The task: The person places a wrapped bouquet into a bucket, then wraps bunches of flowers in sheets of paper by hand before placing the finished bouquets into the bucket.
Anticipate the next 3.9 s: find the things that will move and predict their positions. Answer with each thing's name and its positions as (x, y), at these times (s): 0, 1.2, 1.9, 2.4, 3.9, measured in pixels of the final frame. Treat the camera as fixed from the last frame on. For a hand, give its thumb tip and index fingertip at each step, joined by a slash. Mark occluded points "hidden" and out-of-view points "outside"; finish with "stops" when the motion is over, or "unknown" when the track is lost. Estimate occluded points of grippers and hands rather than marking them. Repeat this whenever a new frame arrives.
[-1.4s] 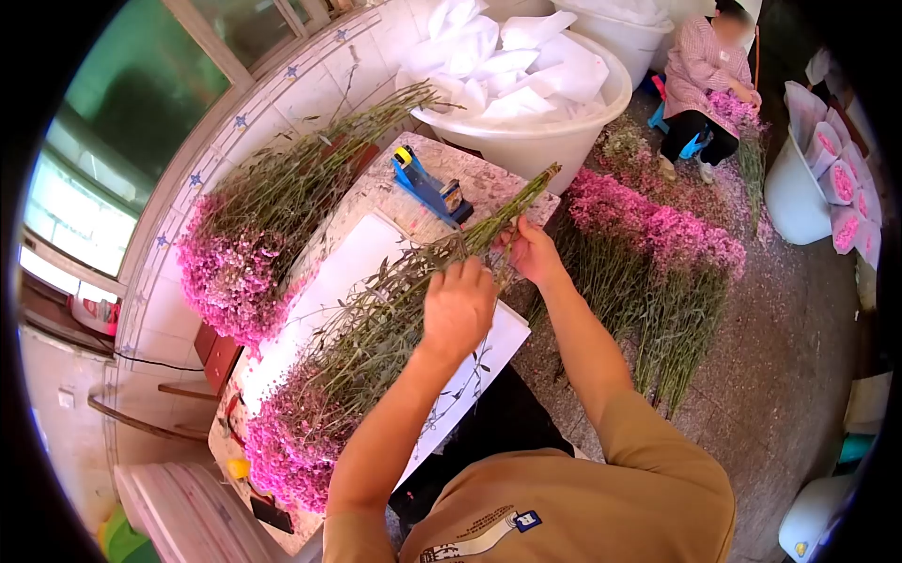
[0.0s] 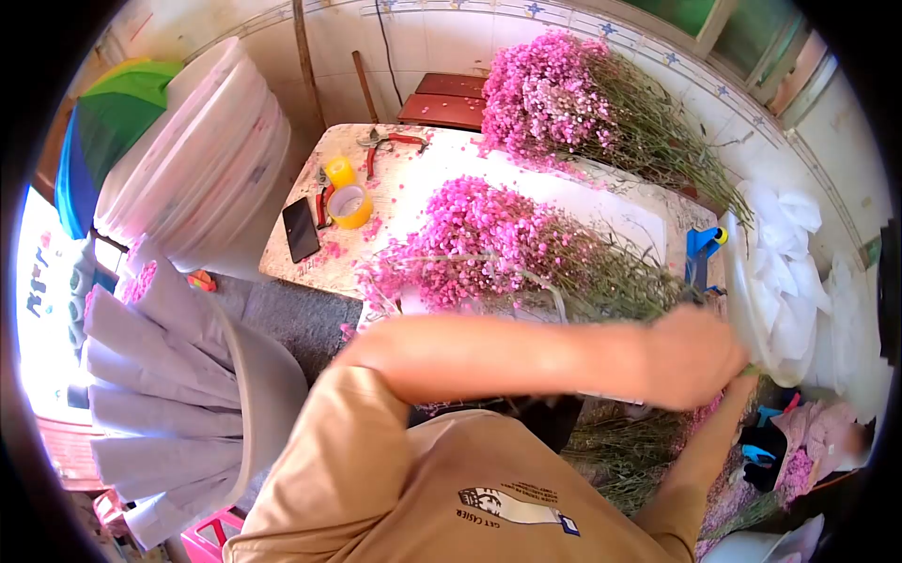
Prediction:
bunch of pink baby's breath flowers: (543, 265) hidden (532, 260) (458, 286) (438, 294)
white wrapping paper sheet: (592, 225) (592, 225) (592, 225) (592, 225) (522, 223)

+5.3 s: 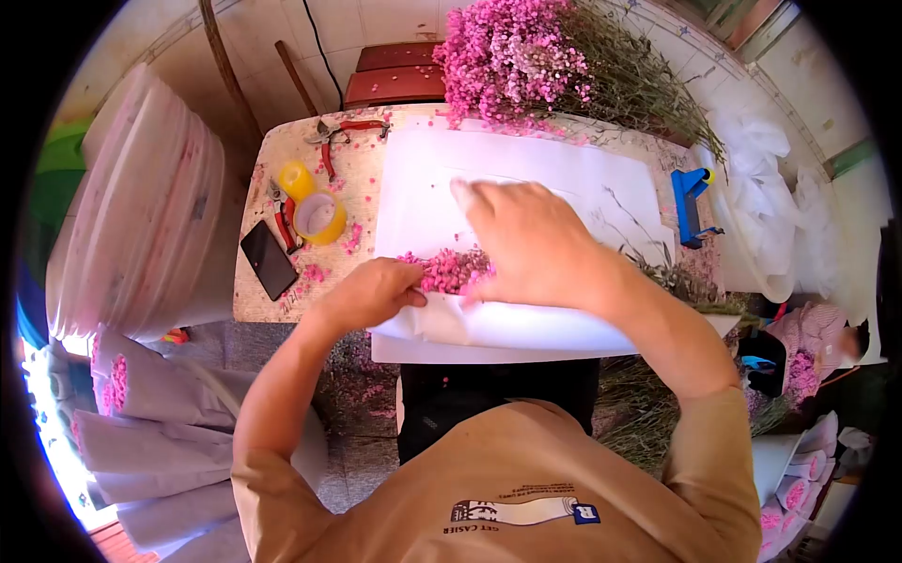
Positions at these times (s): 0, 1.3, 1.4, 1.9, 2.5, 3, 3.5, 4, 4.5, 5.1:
bunch of pink baby's breath flowers: (486, 279) (512, 264) (511, 269) (530, 239) (536, 271) (563, 259) (571, 276) (568, 247) (536, 281) (531, 289)
white wrapping paper sheet: (514, 321) (513, 279) (512, 284) (528, 241) (534, 272) (561, 260) (570, 275) (565, 246) (537, 278) (532, 287)
left hand: (421, 301)/(411, 287) (436, 294)/(461, 237) (437, 301)/(459, 247) (453, 264)/(484, 192) (464, 291)/(479, 236) (461, 276)/(472, 231) (462, 293)/(475, 238) (489, 265)/(508, 222) (530, 316)/(521, 253) (524, 331)/(535, 286)
right hand: (472, 301)/(470, 195) (555, 316)/(546, 257) (556, 313)/(546, 257) (566, 259)/(546, 246) (566, 294)/(557, 241) (563, 284)/(549, 236) (566, 303)/(553, 242) (580, 262)/(581, 223) (576, 330)/(581, 273) (562, 331)/(554, 252)

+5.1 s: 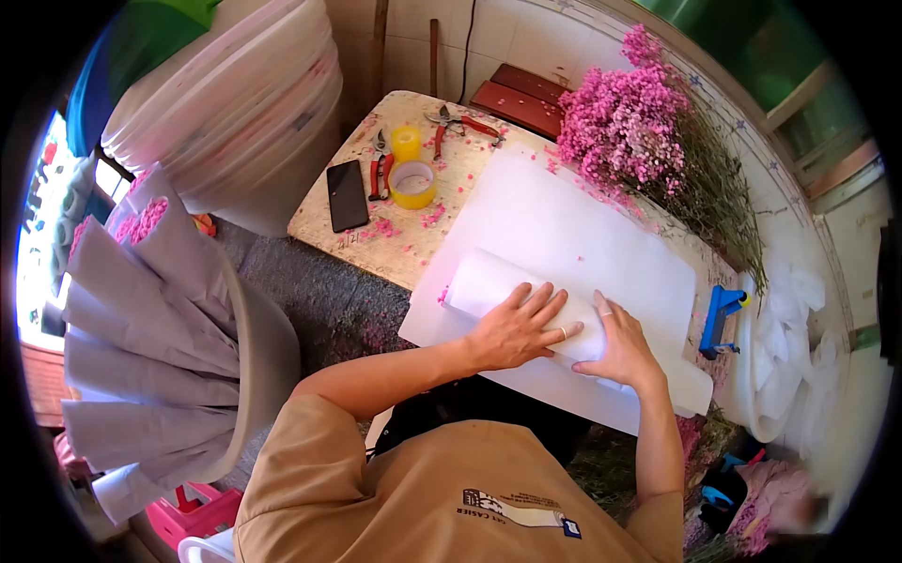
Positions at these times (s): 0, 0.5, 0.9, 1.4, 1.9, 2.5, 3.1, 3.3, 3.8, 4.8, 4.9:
bunch of pink baby's breath flowers: (571, 324) (584, 327) (579, 330) (574, 329) (569, 327) (567, 324) (571, 328) (570, 327) (581, 327) (596, 333) (609, 340)
white wrapping paper sheet: (571, 324) (584, 327) (579, 330) (574, 329) (569, 327) (567, 324) (571, 328) (570, 327) (581, 327) (596, 333) (609, 340)
right hand: (580, 371)/(602, 301) (622, 415)/(648, 384) (645, 389)/(661, 362) (640, 388)/(656, 366) (646, 388)/(660, 371) (642, 392)/(661, 372) (642, 405)/(665, 383) (647, 420)/(671, 390) (585, 365)/(605, 298) (617, 338)/(630, 291) (683, 321)/(691, 303)

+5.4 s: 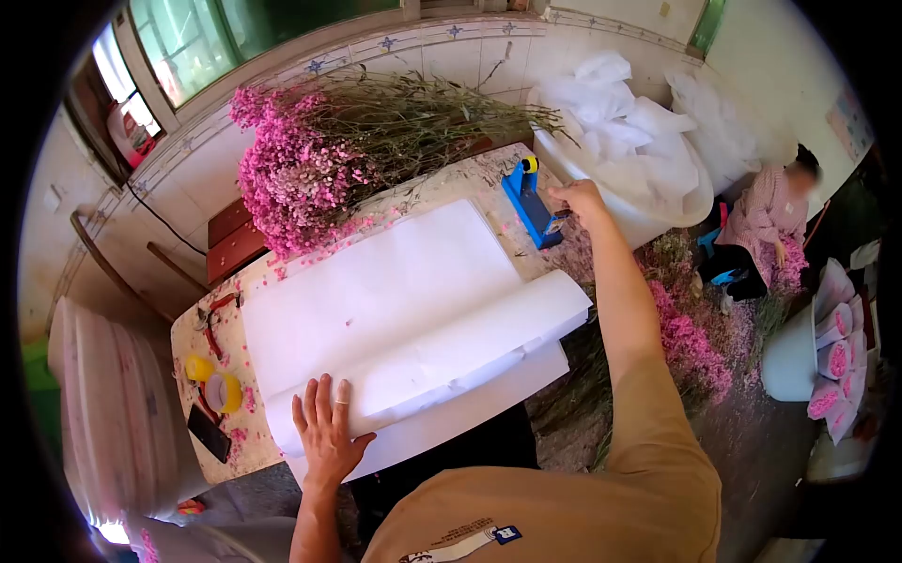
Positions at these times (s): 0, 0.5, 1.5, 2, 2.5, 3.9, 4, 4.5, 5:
bunch of pink baby's breath flowers: (430, 363) (413, 376) (406, 378) (425, 368) (396, 380) (360, 401) (372, 391) (401, 375) (404, 338)
white wrapping paper sheet: (430, 363) (413, 376) (406, 378) (425, 368) (396, 380) (360, 401) (372, 391) (401, 375) (391, 343)
left hand: (372, 437)/(347, 385) (368, 437)/(342, 385) (329, 406)/(323, 387) (283, 428)/(279, 429) (273, 425)/(276, 426) (272, 421)/(277, 419) (273, 425)/(273, 422) (384, 404)/(374, 351) (353, 379)/(350, 331)
right hand: (550, 186)/(559, 197) (572, 235)/(578, 238) (504, 266)/(510, 273) (557, 196)/(563, 202) (567, 224)/(574, 231) (277, 421)/(280, 386) (291, 410)/(288, 368) (443, 386)/(411, 333) (429, 343)/(395, 300)

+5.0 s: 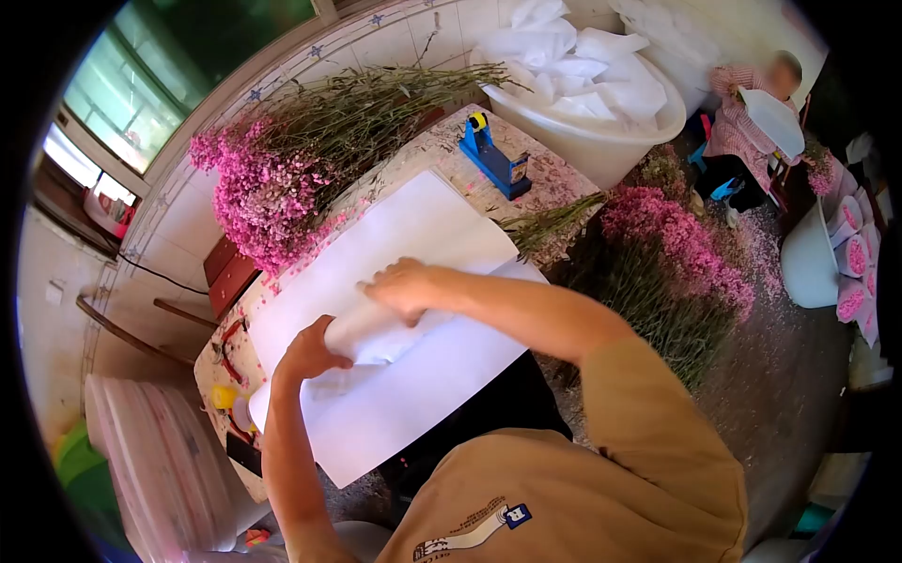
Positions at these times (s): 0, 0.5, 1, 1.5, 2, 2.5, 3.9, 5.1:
bunch of pink baby's breath flowers: (392, 317) (389, 327) (387, 349) (372, 320) (368, 311) (388, 306) (429, 259) (391, 306)
white wrapping paper sheet: (381, 324) (383, 331) (381, 354) (359, 327) (359, 316) (377, 307) (417, 259) (391, 306)
left hand: (352, 367)/(341, 323) (406, 324)/(390, 291) (479, 331)/(450, 284) (427, 291)/(431, 249) (425, 285)/(455, 258) (483, 276)/(473, 248) (532, 238)/(531, 219) (467, 361)/(460, 329)
right hand: (416, 315)/(375, 283) (477, 270)/(457, 249) (486, 294)/(470, 267) (481, 256)/(455, 240) (472, 253)/(446, 222) (512, 255)/(503, 235) (547, 226)/(544, 232) (526, 298)/(509, 249)

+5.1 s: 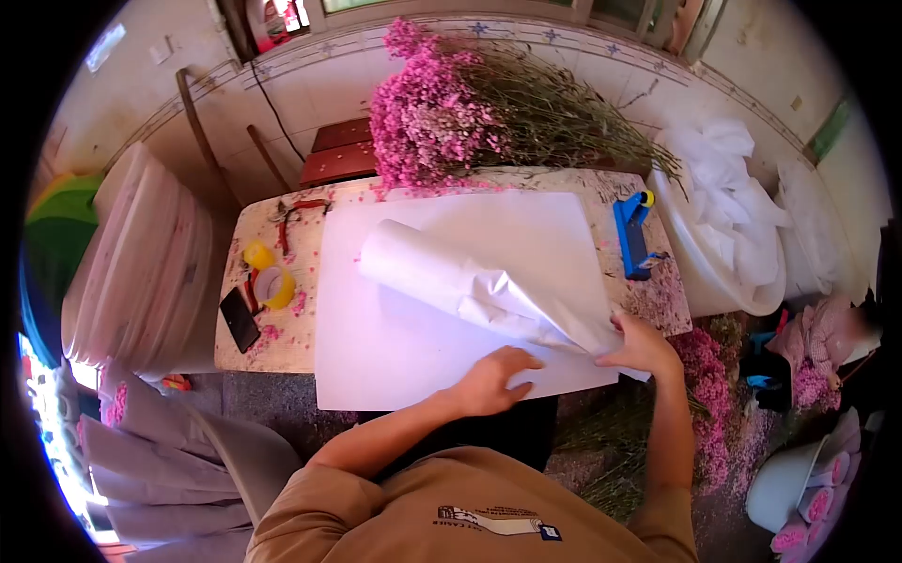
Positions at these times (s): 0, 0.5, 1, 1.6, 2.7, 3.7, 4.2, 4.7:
bunch of pink baby's breath flowers: (486, 293) (455, 312) (545, 410) (421, 299) hidden outside outside hidden
white wrapping paper sheet: (486, 293) (455, 312) (550, 453) (421, 299) hidden outside outside hidden
left hand: (531, 386)/(545, 357) (427, 325)/(423, 304) (536, 475)/(548, 413) (487, 405)/(473, 334) unknown
right hand: (602, 366)/(611, 318) (498, 358)/(498, 294) (532, 462)/(588, 399) (451, 336)/(469, 247) (492, 276)/(486, 263) (491, 278)/(486, 268) (497, 284)/(493, 273) (487, 309)/(488, 299)

